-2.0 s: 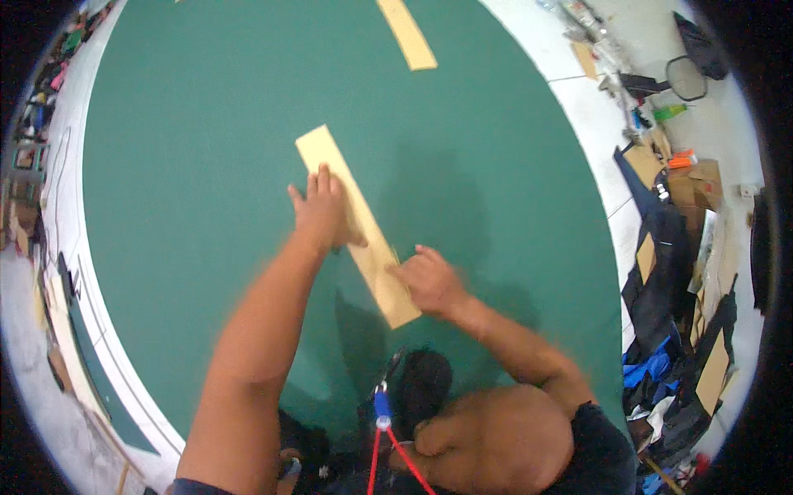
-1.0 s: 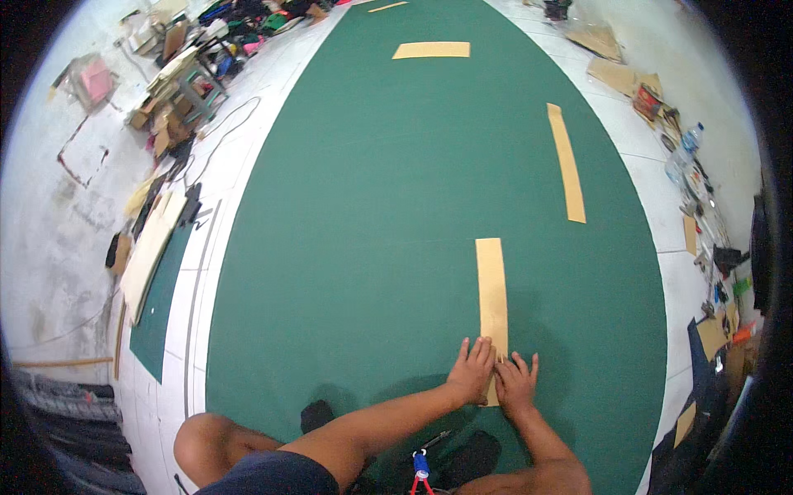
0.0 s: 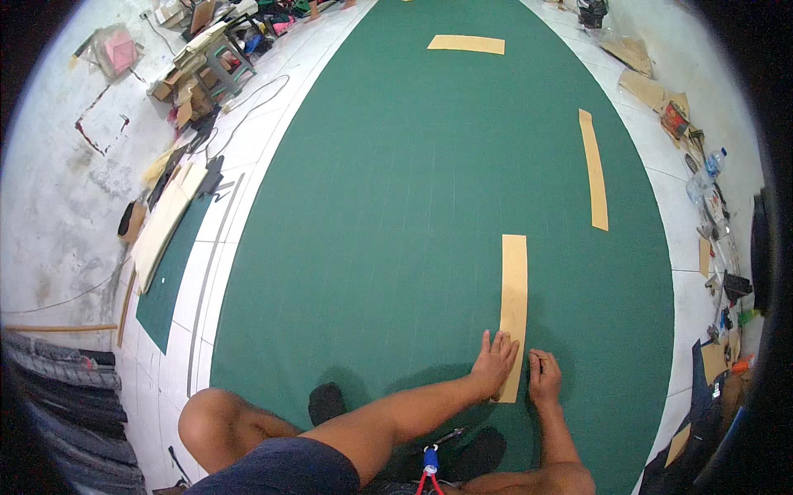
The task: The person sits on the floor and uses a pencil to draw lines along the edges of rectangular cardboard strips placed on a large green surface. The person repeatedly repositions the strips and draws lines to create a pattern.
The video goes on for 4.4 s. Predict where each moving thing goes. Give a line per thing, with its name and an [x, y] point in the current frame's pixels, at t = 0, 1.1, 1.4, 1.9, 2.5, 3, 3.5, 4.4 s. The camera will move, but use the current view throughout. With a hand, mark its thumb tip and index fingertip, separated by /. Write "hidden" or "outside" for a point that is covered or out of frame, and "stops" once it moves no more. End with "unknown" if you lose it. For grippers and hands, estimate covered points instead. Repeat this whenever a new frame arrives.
short yellow pencil: [540, 364] [527, 352] [522, 350] [525, 351] [533, 358] [523, 368] [509, 398] [525, 229]
left hand: [499, 384]/[517, 339] [487, 391]/[505, 334] [483, 391]/[503, 332] [481, 391]/[504, 331] [486, 392]/[508, 332] [490, 391]/[511, 334] [489, 391]/[510, 334] [486, 399]/[507, 344]
right hand: [536, 358]/[534, 353] [524, 352]/[524, 344] [522, 350]/[521, 343] [522, 351]/[522, 344] [531, 360]/[530, 353] [522, 370]/[521, 360] [514, 405]/[513, 397] [525, 231]/[526, 229]

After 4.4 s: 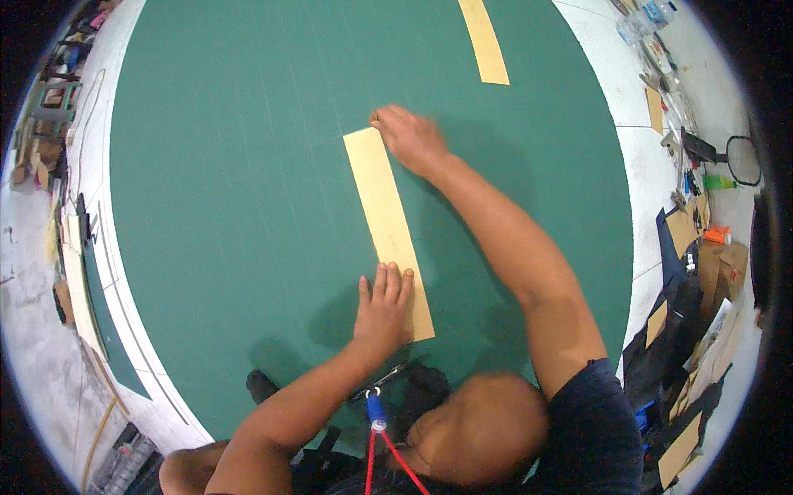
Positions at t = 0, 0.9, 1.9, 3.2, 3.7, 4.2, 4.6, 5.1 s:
tan rectangular cardboard strip: [390, 233] [400, 232] [386, 232] [404, 233] [430, 231] [424, 226] [434, 227] [433, 230]
short yellow pencil: [375, 121] hidden [578, 288] [570, 184] [600, 235] [550, 268] [535, 271] [470, 285]
left hand: [407, 336]/[406, 271] [422, 313]/[412, 260] [422, 287]/[397, 250] [424, 260]/[388, 223] [390, 204]/[377, 167] [414, 219]/[388, 178] [434, 229]/[419, 173] [420, 215]/[416, 164]
right hand: [375, 125]/[378, 120] [578, 352]/[576, 355] [567, 301]/[568, 295] [571, 222]/[552, 215] [600, 273]/[585, 261] [544, 295]/[549, 285] [529, 303]/[532, 287] [453, 306]/[456, 292]

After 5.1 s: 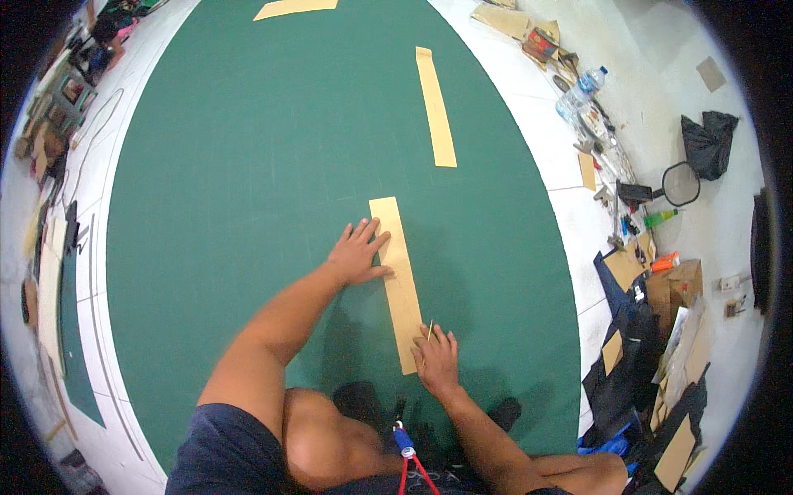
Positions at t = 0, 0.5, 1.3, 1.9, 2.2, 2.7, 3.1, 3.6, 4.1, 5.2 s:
short yellow pencil: [430, 330] [427, 333] [429, 338] [431, 337] [428, 338] [429, 340] [429, 340] [430, 340] [429, 341] [438, 256]
left hand: [389, 272]/[387, 231] [377, 261]/[373, 215] [376, 262]/[367, 211] [375, 263]/[367, 208] [375, 264]/[366, 207] [375, 266]/[366, 209] [376, 267]/[366, 209] [375, 267]/[364, 209] [375, 266]/[375, 211] [388, 292]/[385, 229]
right hand: [416, 349]/[418, 337] [412, 353]/[414, 337] [414, 357]/[415, 344] [417, 354]/[415, 344] [413, 356]/[412, 344] [414, 358]/[413, 346] [414, 358]/[413, 346] [415, 358]/[414, 346] [415, 357]/[414, 345] [431, 254]/[429, 246]

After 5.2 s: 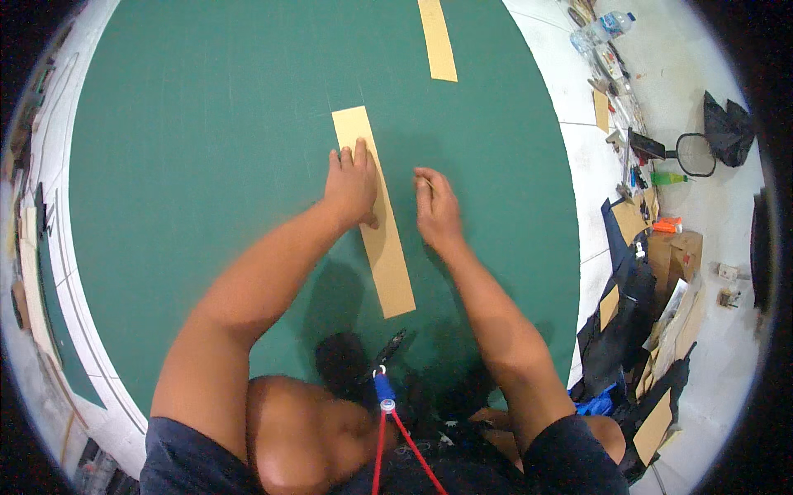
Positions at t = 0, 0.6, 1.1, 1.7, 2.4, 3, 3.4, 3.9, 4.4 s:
tan rectangular cardboard strip: [375, 212] [374, 210] [377, 211] [370, 212] [370, 213] [371, 213] [370, 213] [371, 214] [396, 193]
short yellow pencil: [429, 184] [379, 103] [377, 105] [384, 196] [397, 238] [413, 299] [413, 306] [384, 148] [452, 261]
right hand: [421, 182]/[418, 171] [376, 106]/[378, 102] [371, 108]/[371, 103] [393, 197]/[384, 186] [405, 256]/[397, 246] [419, 312]/[410, 303] [419, 314]/[412, 304] [385, 154]/[382, 149] [439, 268]/[437, 258]

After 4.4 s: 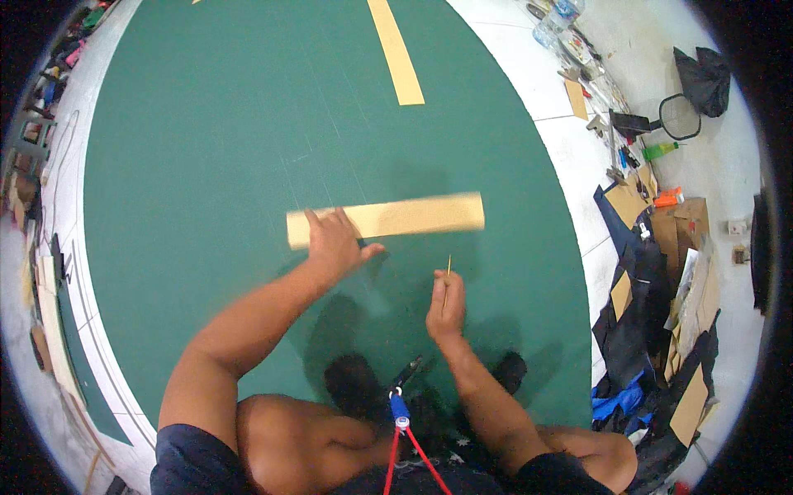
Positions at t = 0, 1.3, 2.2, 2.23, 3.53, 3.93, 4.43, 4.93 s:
tan rectangular cardboard strip: [385, 219] [398, 229] stops
short yellow pencil: [447, 275] [437, 284] stops
left hand: [377, 246]/[343, 220] [374, 205]/[354, 156] [371, 208]/[347, 156] [371, 209]/[347, 158] [370, 204]/[347, 150] [370, 205]/[355, 152] [372, 209]/[363, 158] [381, 226]/[365, 162]
right hand: [435, 283]/[432, 274] [428, 307]/[426, 292] stops

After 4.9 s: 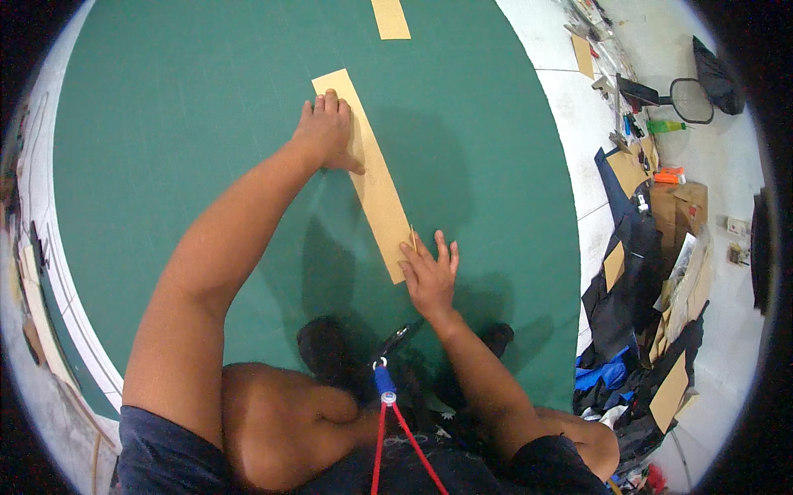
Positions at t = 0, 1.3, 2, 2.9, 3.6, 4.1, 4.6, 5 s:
short yellow pencil: [414, 240] [361, 69] [367, 116] [398, 225] [417, 252] [430, 271] [414, 246] [394, 199]
left hand: [354, 173]/[338, 102] [356, 181]/[344, 103] [356, 178]/[344, 100] [346, 171]/[337, 97] [382, 259]/[374, 192] stops
right hand: [403, 264]/[404, 245] [354, 70]/[355, 67] [370, 123]/[367, 117] [399, 254]/[389, 236] [428, 246]/[421, 230] [433, 280]/[430, 269] [418, 255]/[411, 242] [402, 215]/[393, 201]

